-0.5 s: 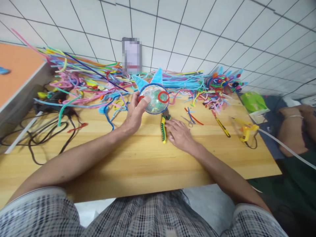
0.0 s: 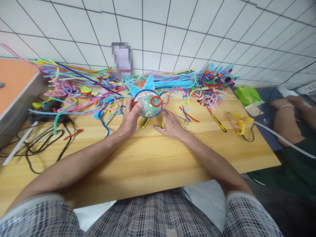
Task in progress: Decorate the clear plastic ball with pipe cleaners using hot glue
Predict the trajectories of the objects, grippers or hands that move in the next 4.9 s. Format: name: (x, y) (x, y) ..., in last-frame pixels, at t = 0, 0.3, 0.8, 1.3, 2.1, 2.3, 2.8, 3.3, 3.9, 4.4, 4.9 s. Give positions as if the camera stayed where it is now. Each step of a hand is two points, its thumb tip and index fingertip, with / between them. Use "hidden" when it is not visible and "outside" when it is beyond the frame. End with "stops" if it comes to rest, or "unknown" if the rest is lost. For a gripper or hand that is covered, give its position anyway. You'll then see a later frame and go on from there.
clear plastic ball with blue ears and red pipe-cleaner rings: (149, 103) (155, 113) (157, 112) (158, 114) (160, 114) (161, 114) (161, 114) (160, 114) (161, 114) (161, 114) (165, 122)
pliers with yellow and green handles: (158, 120) (160, 125) (170, 124) stops
left hand: (142, 102)/(140, 99) (149, 112)/(149, 108) (155, 114)/(151, 104) (160, 125)/(153, 105) (162, 126)/(154, 108) (163, 126)/(154, 110) (162, 126)/(153, 107) (161, 127)/(152, 105) (161, 127)/(154, 107) (161, 125)/(152, 104) (165, 131)/(166, 114)
right hand: (155, 127)/(155, 110) (162, 127)/(159, 115) (167, 124)/(163, 113) (164, 124)/(166, 108) (164, 124)/(167, 106) (163, 125)/(167, 106) (163, 124)/(167, 107) (162, 126)/(168, 106) (162, 125)/(167, 107) (175, 115)/(175, 101) (207, 146)/(202, 144)

